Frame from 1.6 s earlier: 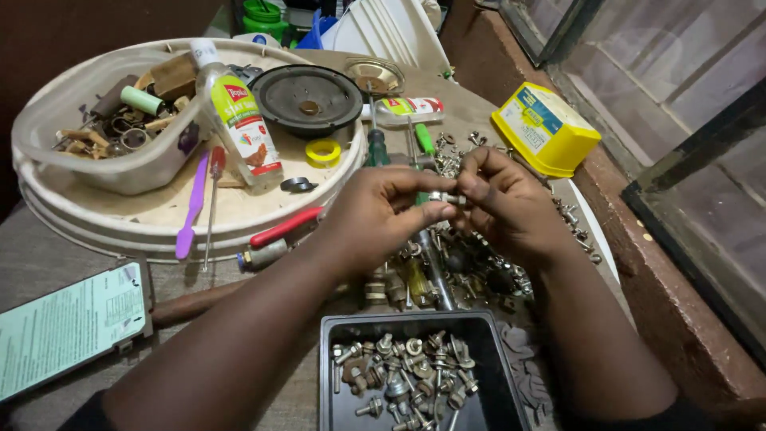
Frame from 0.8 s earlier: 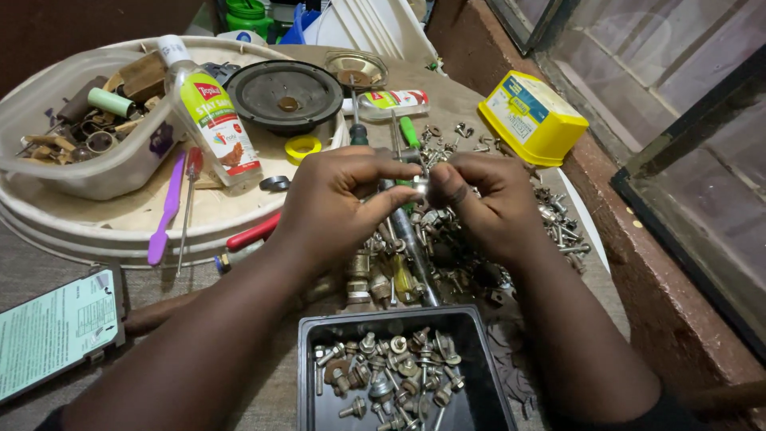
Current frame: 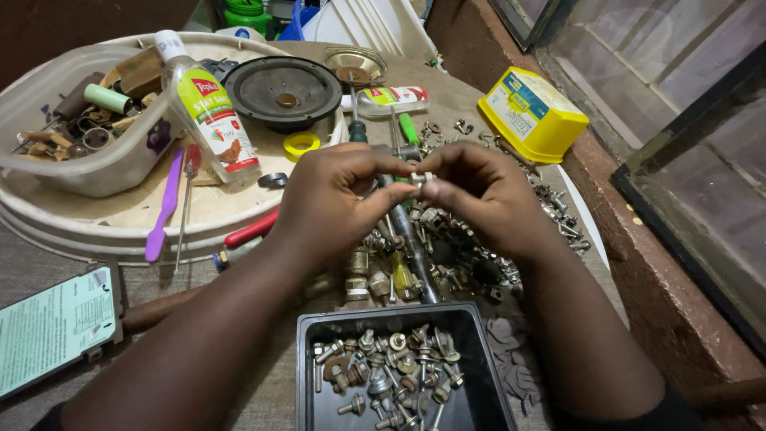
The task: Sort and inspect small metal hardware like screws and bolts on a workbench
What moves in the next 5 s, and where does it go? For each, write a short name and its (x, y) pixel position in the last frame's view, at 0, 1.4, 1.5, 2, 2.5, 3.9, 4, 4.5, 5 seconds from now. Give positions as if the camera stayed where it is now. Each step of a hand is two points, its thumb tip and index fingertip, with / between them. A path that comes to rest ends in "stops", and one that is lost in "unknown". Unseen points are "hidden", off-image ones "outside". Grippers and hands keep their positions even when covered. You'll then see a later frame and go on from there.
short silver bolt: (419, 180) (419, 179) (420, 176) (419, 177) (421, 181) (411, 168) (411, 168) (407, 162) (402, 158)
left hand: (415, 186)/(418, 167) (416, 183)/(416, 167) (418, 191)/(415, 173) (417, 184)/(415, 168) (417, 192)/(414, 179) (402, 168)/(402, 164) (399, 165)/(400, 162) (401, 163)/(402, 160) (394, 160)/(391, 153)
right hand: (425, 190)/(421, 175) (433, 182)/(426, 158) (446, 160)/(428, 145) (433, 184)/(427, 153) (425, 194)/(437, 183) (438, 176)/(443, 156) (456, 161)/(448, 146) (431, 222)/(431, 216) (424, 201)/(411, 185)

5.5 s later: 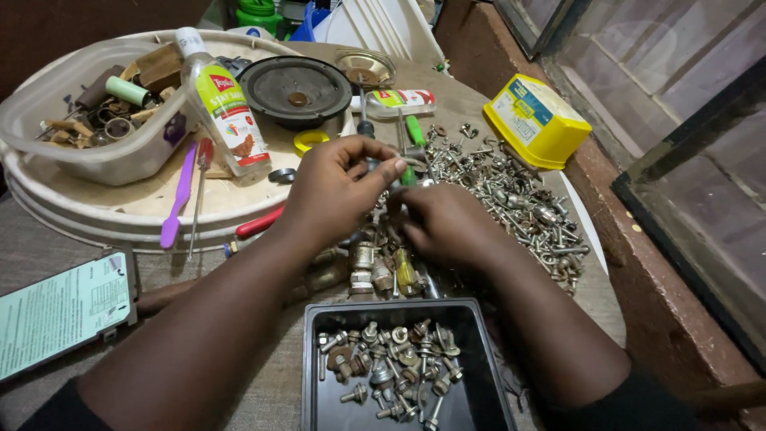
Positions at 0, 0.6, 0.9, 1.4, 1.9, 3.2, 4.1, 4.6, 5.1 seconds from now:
short silver bolt: (412, 162) (399, 130) (401, 137) (396, 141) hidden (421, 142) (422, 180) hidden hidden
rusty bolt with washer: hidden (406, 207) (400, 208) (392, 204) (395, 193) (399, 213) hidden hidden (418, 189)
left hand: (402, 165)/(401, 158) (384, 133)/(395, 142) (390, 142)/(394, 144) (389, 146)/(388, 142) (374, 134)/(379, 135) (411, 151)/(411, 136) (407, 171)/(411, 173) (395, 172)/(402, 182) (399, 166)/(407, 181)
right hand: (402, 226)/(405, 215) (411, 201)/(401, 198) (403, 198)/(395, 197) (380, 225)/(386, 183) (394, 205)/(394, 179) (387, 218)/(393, 191) (400, 193)/(406, 165) (402, 195)/(404, 169) (406, 198)/(406, 173)

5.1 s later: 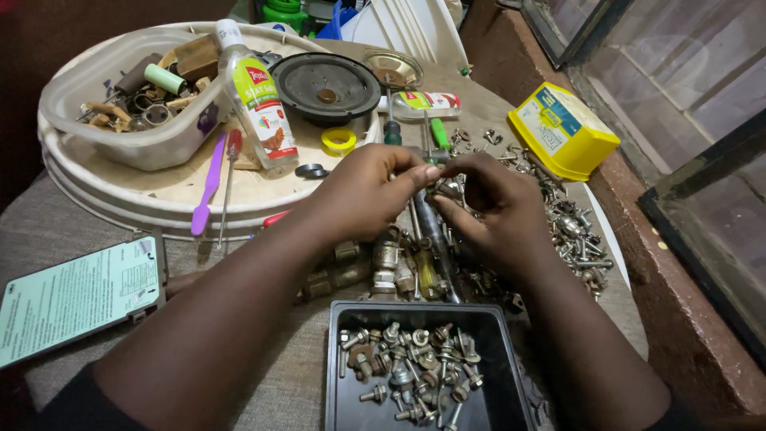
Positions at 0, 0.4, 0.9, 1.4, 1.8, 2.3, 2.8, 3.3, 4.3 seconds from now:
left hand: (428, 167)/(434, 182) (435, 166)/(443, 163) (440, 172)/(449, 159) (433, 176)/(447, 156) (434, 174)/(443, 169) (435, 202)/(438, 186) (403, 215)/(399, 211) (396, 191)/(392, 190) (403, 166)/(424, 161)
right hand: (434, 200)/(436, 174) (465, 171)/(452, 205) (449, 184)/(440, 173) (438, 187)/(431, 158) (451, 171)/(441, 156) (447, 194)/(433, 203) (431, 219)/(423, 208) (425, 246)/(415, 233) (420, 244)/(400, 226)

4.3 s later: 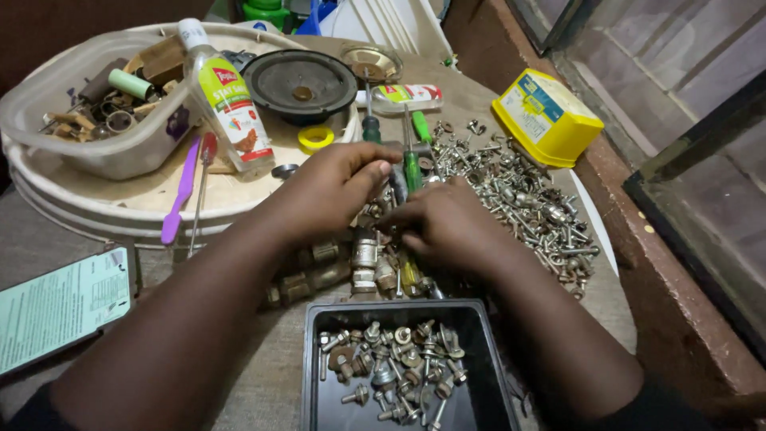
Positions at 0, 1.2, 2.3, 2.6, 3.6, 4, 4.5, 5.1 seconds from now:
left hand: (379, 162)/(401, 156) (410, 185)/(415, 170) (411, 183)/(414, 172) (402, 185)/(411, 152) (408, 180)/(410, 138) (411, 172)/(403, 142) (415, 174)/(410, 146) (404, 158)/(400, 131)
right hand: (404, 240)/(383, 222) (429, 178)/(419, 183) (432, 178)/(426, 181) (443, 166)/(437, 170) (433, 171)/(426, 173) (432, 173)/(426, 179) (426, 173)/(420, 175) (435, 201)/(413, 189)

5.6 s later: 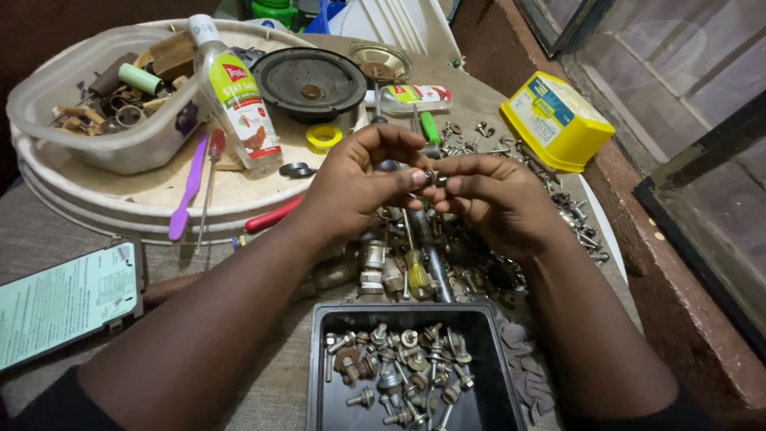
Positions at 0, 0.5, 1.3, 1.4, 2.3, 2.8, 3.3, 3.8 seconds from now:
short silver bolt: (433, 178) (432, 176) hidden hidden (440, 193) (437, 189) hidden hidden
left hand: (424, 175)/(420, 142) (423, 175)/(415, 146) (404, 161)/(400, 142) (398, 156)/(394, 136) (438, 199)/(443, 157) (434, 185)/(447, 157) (411, 231)/(411, 217) (426, 243)/(424, 238)
right hand: (446, 183)/(434, 167) (442, 179)/(441, 154) (502, 157)/(493, 144) (507, 146)/(502, 146) (453, 184)/(438, 172) (444, 190)/(442, 200) (460, 210)/(455, 190) (456, 252)/(446, 248)

